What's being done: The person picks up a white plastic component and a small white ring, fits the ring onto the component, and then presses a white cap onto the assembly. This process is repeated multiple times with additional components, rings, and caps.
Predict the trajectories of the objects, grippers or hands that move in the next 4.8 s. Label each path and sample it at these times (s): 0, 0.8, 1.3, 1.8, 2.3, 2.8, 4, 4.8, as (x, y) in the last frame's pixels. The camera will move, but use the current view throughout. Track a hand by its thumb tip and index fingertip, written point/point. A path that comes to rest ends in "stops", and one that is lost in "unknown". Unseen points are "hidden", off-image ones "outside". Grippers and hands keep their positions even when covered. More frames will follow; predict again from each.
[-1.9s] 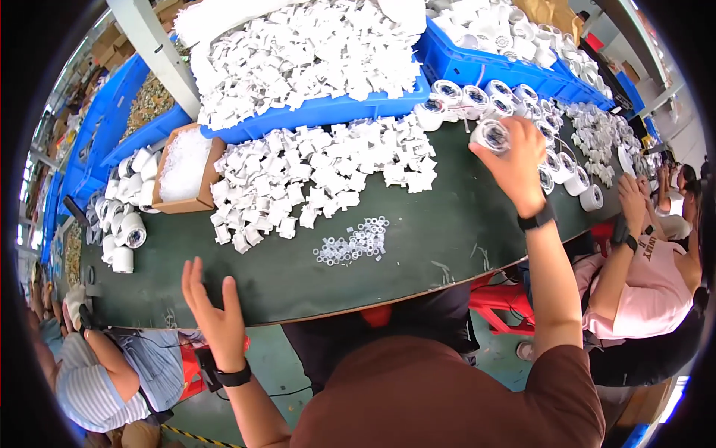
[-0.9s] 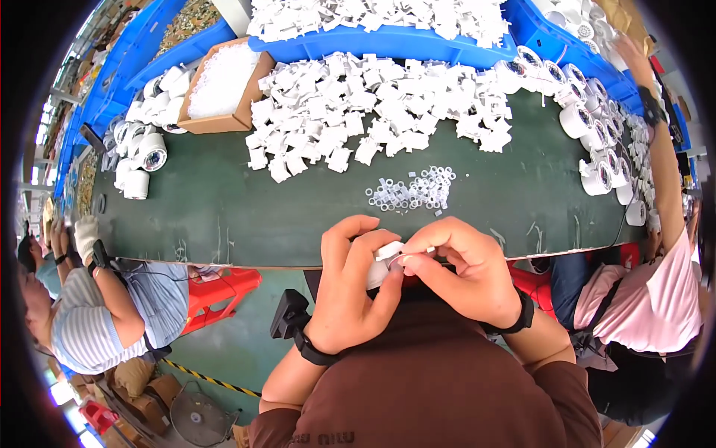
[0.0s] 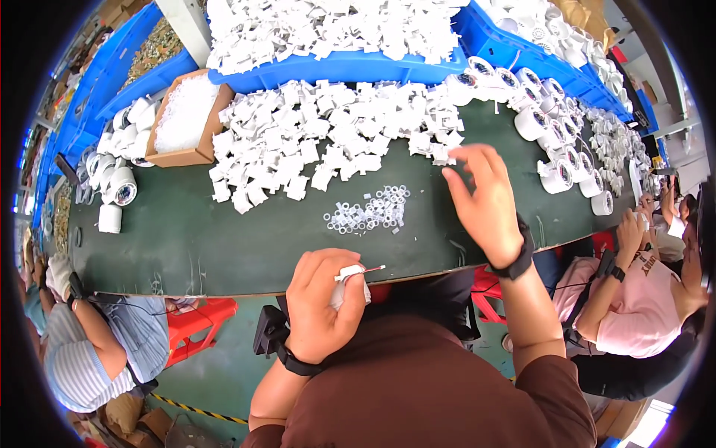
white cylindrical camera housing with wire: (349, 291) (361, 298) (326, 277) (326, 278) (332, 280) (336, 296) (340, 292) (319, 293)
small white plastic cap: (447, 156) (383, 253) (352, 271) (351, 270) (345, 265) (340, 272) (356, 281) hidden
small translucent white ring: hidden hidden hidden hidden hidden hidden (365, 277) (346, 285)
left hand: (353, 274)/(355, 269) (373, 287)/(377, 278) (335, 271)/(338, 245) (343, 283)/(339, 249) (349, 284)/(341, 250) (351, 286)/(348, 263) (361, 287)/(354, 262) (339, 294)/(335, 283)
right hand: (451, 173)/(451, 158) (390, 267)/(375, 242) (362, 291)/(349, 253) (360, 288)/(349, 253) (353, 286)/(350, 256) (367, 274)/(359, 267) (376, 282)/(366, 272) (361, 281)/(351, 277)

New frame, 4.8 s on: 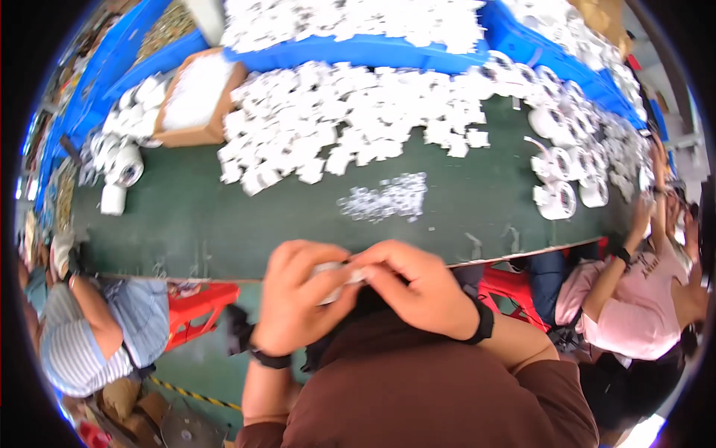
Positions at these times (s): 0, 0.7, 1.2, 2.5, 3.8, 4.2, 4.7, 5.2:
white cylindrical camera housing with wire: (330, 282) (123, 204) stops
white cylindrical camera housing with wire: (555, 200) (513, 220) (352, 261) (358, 280) (351, 296) (338, 264) (341, 263) (348, 266)
small white plastic cap: hidden hidden (455, 145) (458, 142) (379, 252) (360, 265) (355, 261) (353, 262)
left hand: (347, 284)/(345, 272) (339, 276)/(350, 264) (363, 270)/(345, 227) (354, 262)/(358, 255) (361, 279)/(368, 273) (346, 262)/(350, 235) (348, 270)/(350, 234) (357, 271)/(350, 239)
right hand: (372, 271)/(361, 266) (515, 223)/(524, 190) (371, 286)/(364, 240) (455, 152)/(465, 137) (384, 264)/(372, 224) (370, 283)/(357, 241) (364, 279)/(357, 240) (356, 281)/(357, 246)

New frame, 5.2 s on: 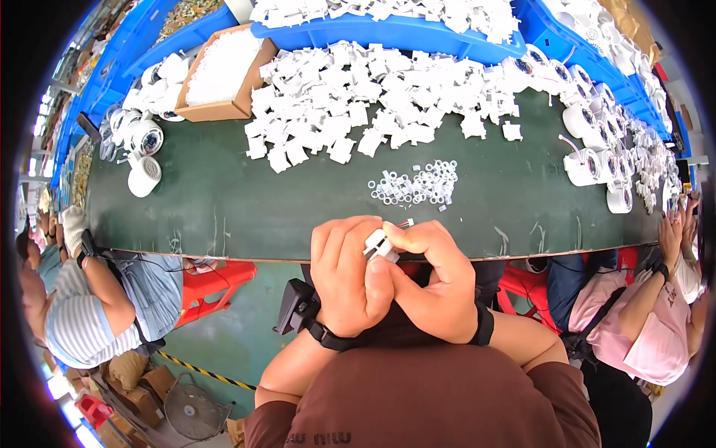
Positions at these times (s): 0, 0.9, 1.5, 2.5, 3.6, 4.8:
white cylindrical camera housing with wire: (378, 251) (378, 255) (378, 251) (358, 279) (393, 264) (379, 269)
small white plastic cap: (384, 246) (381, 251) (381, 246) (348, 242) (408, 249) (392, 250)
small translucent white ring: hidden hidden hidden hidden (468, 184) (401, 246)
left hand: (384, 256)/(379, 223) (375, 259)/(373, 230) (380, 253)/(375, 227) (336, 246)/(358, 229) (400, 256)/(409, 233) (397, 255)/(392, 248)
right hand: (382, 267)/(387, 231) (375, 271)/(382, 238) (377, 268)/(384, 232) (386, 251)/(378, 241) (466, 188)/(465, 182) (414, 247)/(401, 235)

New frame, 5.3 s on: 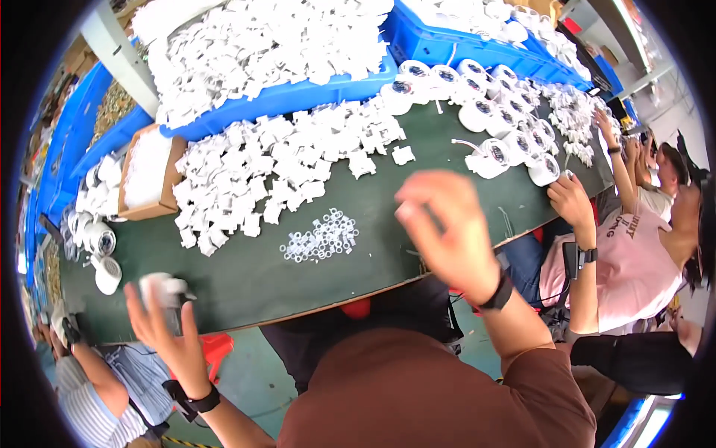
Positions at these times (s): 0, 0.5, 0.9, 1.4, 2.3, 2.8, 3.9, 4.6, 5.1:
white cylindrical camera housing with wire: (166, 293) (116, 226) stops
white cylindrical camera housing with wire: (489, 158) (456, 209) (316, 293) (298, 310) (314, 311) (313, 312) (321, 322) (299, 299) (302, 315)
small white plastic cap: hidden hidden hidden hidden hidden hidden (347, 280) (319, 293) (310, 298)
bunch of white plastic caps: hidden hidden (375, 129) (375, 129) (388, 122) (395, 176) (388, 179) stops
left hand: (180, 305)/(153, 285) (300, 315)/(304, 300) (339, 309)/(302, 263) (305, 302)/(304, 286) (317, 297)/(319, 291) (316, 296)/(317, 291) (330, 310)/(337, 302) (311, 306)/(303, 271) (321, 304)/(305, 281)
right hand: (408, 211)/(409, 199) (455, 211)/(464, 184) (346, 320)/(328, 263) (322, 299)/(316, 291) (385, 122)/(382, 102) (397, 166)/(384, 144) (357, 294)/(338, 268) (327, 311)/(314, 282) (330, 302)/(318, 280)

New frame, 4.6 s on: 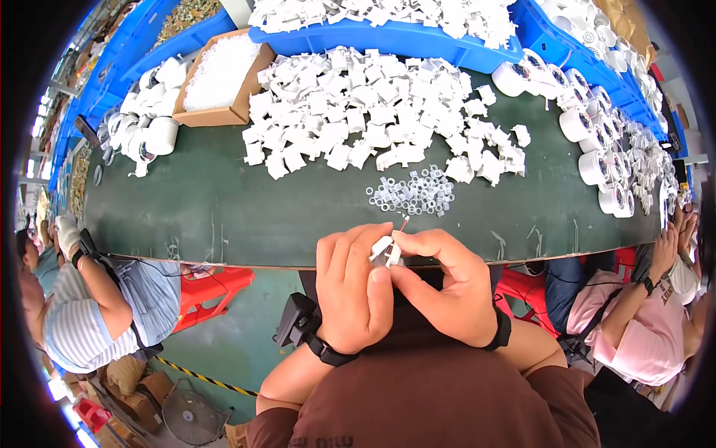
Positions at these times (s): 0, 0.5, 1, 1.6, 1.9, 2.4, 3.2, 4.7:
white cylindrical camera housing with wire: (379, 255) (376, 275) (387, 277) (394, 275) (394, 275) (393, 277) (170, 148) (170, 148)
white cylindrical camera housing with wire: (575, 124) (575, 124) (575, 124) (575, 124) (575, 124) (575, 124) (576, 126) (380, 262)
small white plastic cap: (394, 254) (383, 257) (402, 260) (409, 256) (403, 260) (406, 260) hidden hidden
small translucent white ring: hidden hidden (452, 198) (417, 262) (412, 259) (414, 256) hidden hidden
left hand: (383, 267)/(383, 225) (392, 266)/(383, 236) (395, 268)/(398, 245) (404, 269)/(410, 241) (406, 267)/(406, 245) (408, 261)/(403, 254) (242, 223)/(211, 185) (379, 253)/(385, 240)
right hand: (395, 275)/(394, 240) (401, 267)/(399, 240) (463, 207)/(464, 198) (433, 267)/(425, 256) (423, 267)/(418, 254) (426, 255)/(416, 245) (568, 128)/(592, 118) (411, 260)/(411, 249)

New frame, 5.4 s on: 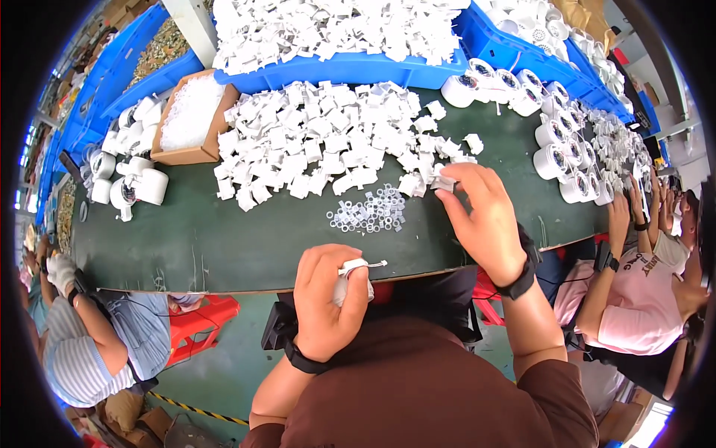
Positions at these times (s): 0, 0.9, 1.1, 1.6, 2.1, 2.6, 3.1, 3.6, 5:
white cylindrical camera housing with wire: (352, 287) (361, 305) (348, 304) (328, 306) (323, 273) (327, 276) (330, 275) (323, 290) (335, 286)
small white plastic cap: (444, 183) (407, 251) (381, 268) (369, 259) (349, 268) (347, 272) (347, 269) (326, 270) (355, 274)
left hand: (358, 268)/(355, 263) (369, 285)/(376, 278) (358, 288)/(367, 278) (344, 281)/(357, 274) (337, 274)/(338, 240) (349, 285)/(345, 250) (347, 281)/(348, 254) (341, 277)/(337, 255) (360, 283)/(349, 259)
right hand: (448, 191)/(448, 173) (407, 271)/(390, 234) (393, 279)/(369, 248) (376, 277)/(362, 239) (360, 288)/(350, 251) (359, 290)/(353, 258) (359, 287)/(356, 256) (361, 275)/(355, 250) (390, 272)/(376, 260)

